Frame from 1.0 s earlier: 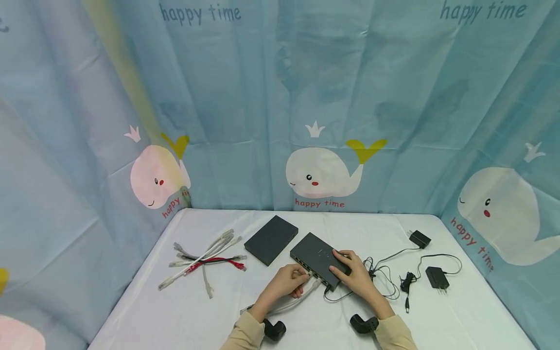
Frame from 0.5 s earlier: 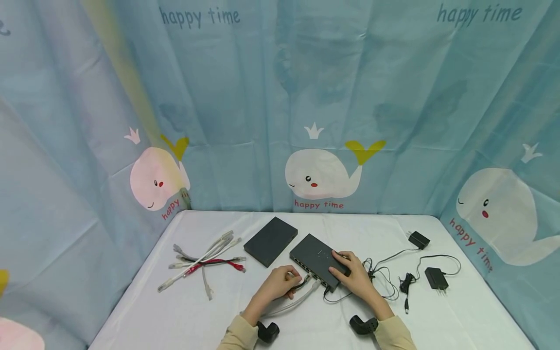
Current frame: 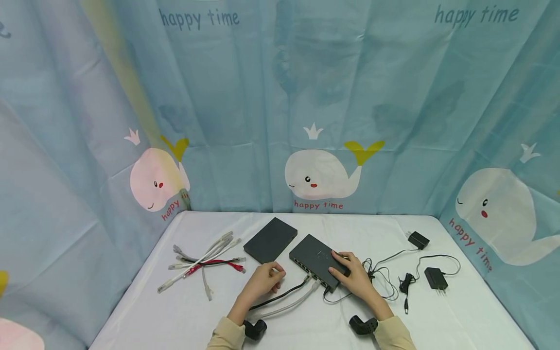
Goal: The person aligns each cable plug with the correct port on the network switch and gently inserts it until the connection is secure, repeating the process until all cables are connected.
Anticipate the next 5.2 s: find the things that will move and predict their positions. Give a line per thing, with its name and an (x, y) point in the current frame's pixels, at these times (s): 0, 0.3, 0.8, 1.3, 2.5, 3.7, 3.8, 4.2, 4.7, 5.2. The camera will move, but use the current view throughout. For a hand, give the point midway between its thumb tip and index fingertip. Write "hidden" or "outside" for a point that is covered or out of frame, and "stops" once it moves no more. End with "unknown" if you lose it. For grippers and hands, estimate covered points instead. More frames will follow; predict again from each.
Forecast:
white ethernet cable: (196, 263) (196, 263) (196, 263) (196, 263) (191, 268) (234, 257) (239, 259) (251, 262) (265, 266) (273, 273)
left hand: (279, 276) (266, 272) (244, 264) (220, 253) (206, 249) (231, 258) (235, 259) (247, 264) (261, 266) (275, 271)

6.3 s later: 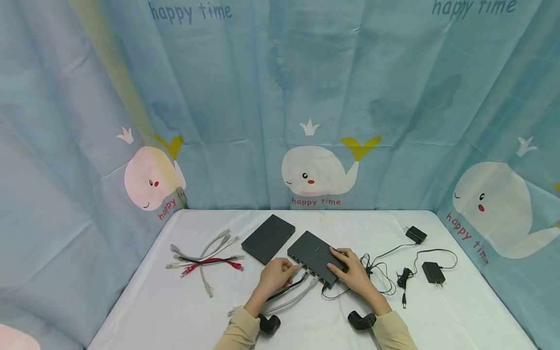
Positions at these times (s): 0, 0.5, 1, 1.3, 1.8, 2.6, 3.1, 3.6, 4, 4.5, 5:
white ethernet cable: (292, 269) (297, 268) (297, 267) (298, 268) (298, 268) (297, 267) (297, 268) (292, 274) (275, 293) stops
left hand: (291, 272) (294, 271) (294, 271) (295, 271) (295, 270) (295, 270) (294, 270) (290, 270) (279, 266) (255, 260) (232, 252)

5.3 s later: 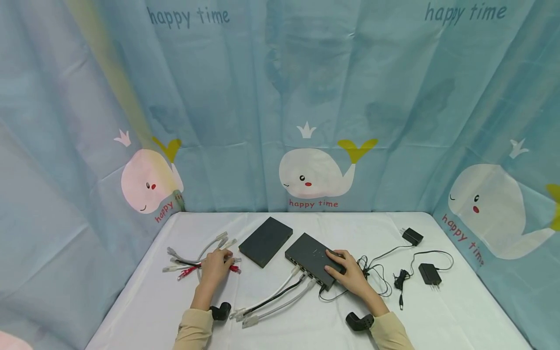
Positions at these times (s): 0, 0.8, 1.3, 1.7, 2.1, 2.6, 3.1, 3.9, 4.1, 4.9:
black ethernet cable: (194, 262) (198, 263) (205, 273) (215, 288) (220, 297) (225, 302) (228, 302) (258, 290) (258, 290) (262, 288)
left hand: (226, 259) (228, 247) (239, 252) (255, 262) (266, 268) (277, 272) (283, 268) stops

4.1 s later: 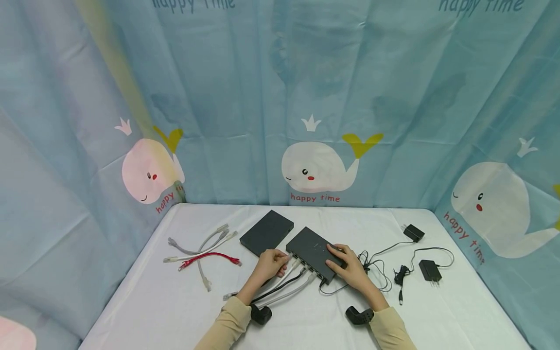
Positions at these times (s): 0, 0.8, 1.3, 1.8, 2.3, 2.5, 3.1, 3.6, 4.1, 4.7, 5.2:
black network switch: (316, 253) (316, 253) (316, 252) (316, 252) (317, 252) (317, 252) (315, 250) (317, 251) (318, 251) (324, 245) (327, 236)
white ethernet cable: (273, 289) (273, 289) (273, 289) (273, 289) (273, 289) (273, 289) (292, 268) (293, 269) hidden hidden hidden
black ethernet cable: (261, 285) (265, 283) (266, 282) (267, 280) (268, 278) (269, 278) (248, 285) (249, 285) (252, 285) (252, 292) hidden
black ethernet cable: (276, 291) (276, 291) (276, 291) (276, 291) (276, 291) (276, 291) (282, 283) (286, 282) (303, 274) (292, 287) (303, 278)
left hand: (284, 261) (285, 260) (286, 260) (286, 260) (286, 258) (286, 257) (287, 258) (287, 259) (295, 259) (304, 255) (308, 247)
right hand: (323, 257) (323, 256) (323, 256) (323, 256) (323, 256) (323, 256) (321, 266) (323, 277) (328, 276) (337, 266) (339, 254)

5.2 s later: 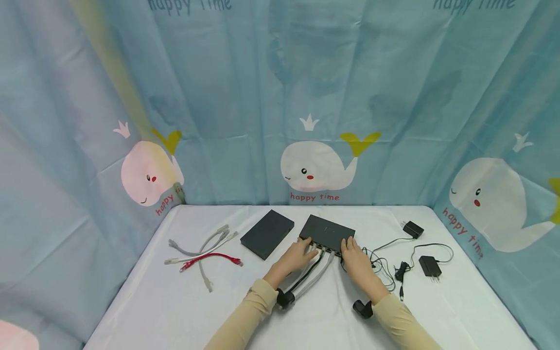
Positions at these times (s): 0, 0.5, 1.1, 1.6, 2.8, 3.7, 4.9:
black network switch: (327, 234) (329, 226) (331, 219) (332, 215) stops
white ethernet cable: hidden hidden (322, 262) (328, 258) (333, 250) stops
black ethernet cable: hidden hidden (303, 266) (315, 261) (324, 251) stops
black ethernet cable: (304, 276) (311, 267) (325, 262) (335, 257) (339, 254) stops
left hand: (309, 245) (311, 240) (315, 236) (318, 234) (302, 233) (267, 237) (267, 248)
right hand: (339, 252) (342, 241) (348, 229) (349, 221) (316, 219) (285, 229) (291, 240)

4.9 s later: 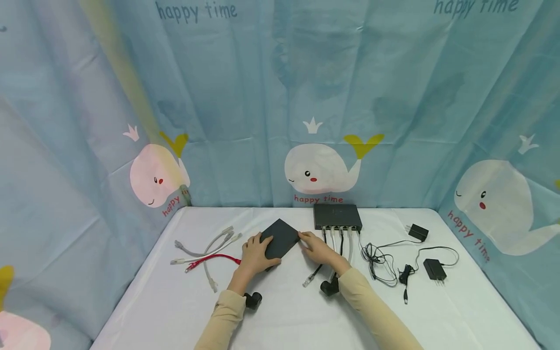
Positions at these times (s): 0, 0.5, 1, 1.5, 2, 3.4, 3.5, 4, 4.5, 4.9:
black network switch: (276, 240) (278, 246) (280, 253) (282, 260) stops
left hand: (270, 249) (272, 256) (273, 264) (276, 271) (282, 267) (284, 264) unknown
right hand: (295, 242) (298, 253) (302, 260) (307, 267) (332, 266) (403, 287) (404, 288) (399, 290) (394, 284) (378, 282)

